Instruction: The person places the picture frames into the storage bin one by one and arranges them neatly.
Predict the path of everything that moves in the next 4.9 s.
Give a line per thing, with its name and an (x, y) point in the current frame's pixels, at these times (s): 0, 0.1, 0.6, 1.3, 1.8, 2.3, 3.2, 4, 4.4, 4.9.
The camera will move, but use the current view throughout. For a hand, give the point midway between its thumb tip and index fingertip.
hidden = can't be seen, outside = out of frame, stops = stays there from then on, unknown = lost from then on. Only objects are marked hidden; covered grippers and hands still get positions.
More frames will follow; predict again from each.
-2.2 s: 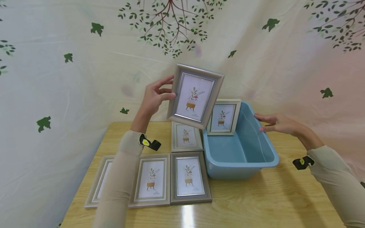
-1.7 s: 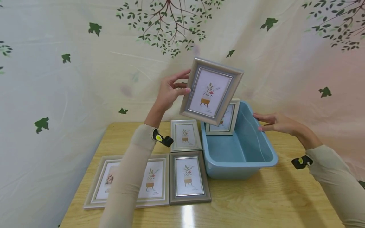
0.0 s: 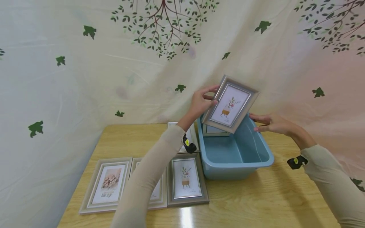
champagne-silver picture frame: (230, 104) (230, 106) (229, 109) (228, 112) (226, 112) (225, 111) (223, 119) (221, 122) stops
left hand: (219, 93) (219, 94) (219, 98) (221, 101) (220, 100) (220, 100) (216, 105) (212, 106) stops

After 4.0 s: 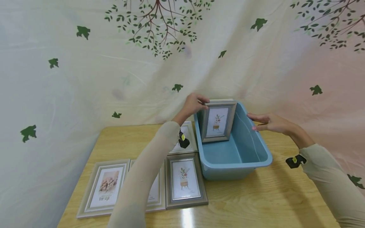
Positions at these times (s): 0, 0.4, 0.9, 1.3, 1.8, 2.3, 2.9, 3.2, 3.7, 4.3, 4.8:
left hand: (209, 105) (209, 107) (209, 106) (208, 106) (201, 101) (184, 107) (170, 122) (167, 126) (167, 131) (168, 134) (168, 134)

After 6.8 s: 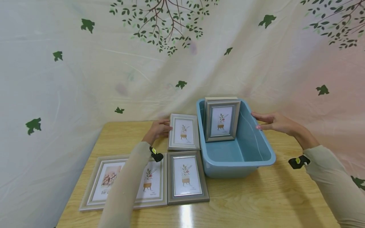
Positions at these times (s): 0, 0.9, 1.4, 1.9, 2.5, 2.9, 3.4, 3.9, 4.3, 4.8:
white picture frame: (184, 132) (182, 128) (181, 128) (180, 128) (179, 127) (178, 127) (175, 126) (172, 122) (171, 117) (173, 110)
left hand: (172, 124) (169, 121) (167, 120) (166, 120) (166, 119) (165, 118) (162, 118) (157, 114) (155, 110) (156, 102)

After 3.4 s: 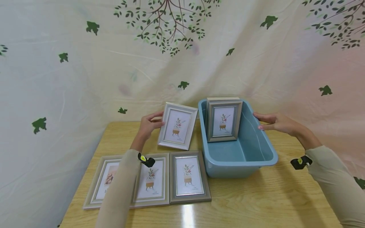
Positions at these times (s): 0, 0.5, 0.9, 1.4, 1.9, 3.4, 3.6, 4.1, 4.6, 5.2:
white picture frame: (177, 126) (175, 122) (174, 117) (175, 110) (178, 100) (225, 94) (229, 95) (233, 105) (230, 114) (230, 117)
left hand: (164, 118) (160, 115) (158, 110) (159, 103) (160, 93) (203, 84) (207, 86) (214, 95) (214, 105) (217, 108)

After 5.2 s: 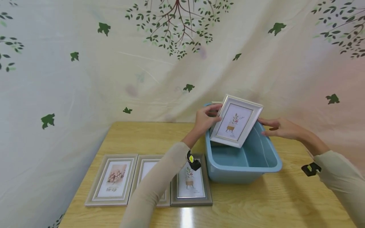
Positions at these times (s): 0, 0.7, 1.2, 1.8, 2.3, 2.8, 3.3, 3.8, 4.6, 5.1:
white picture frame: (236, 122) (236, 123) (235, 124) (232, 129) stops

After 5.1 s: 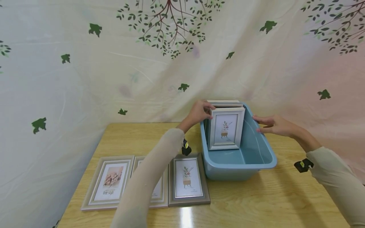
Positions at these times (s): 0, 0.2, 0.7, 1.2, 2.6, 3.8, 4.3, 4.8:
left hand: (215, 114) (215, 113) (214, 111) (212, 108) (177, 149) (177, 156) (177, 152) (177, 148)

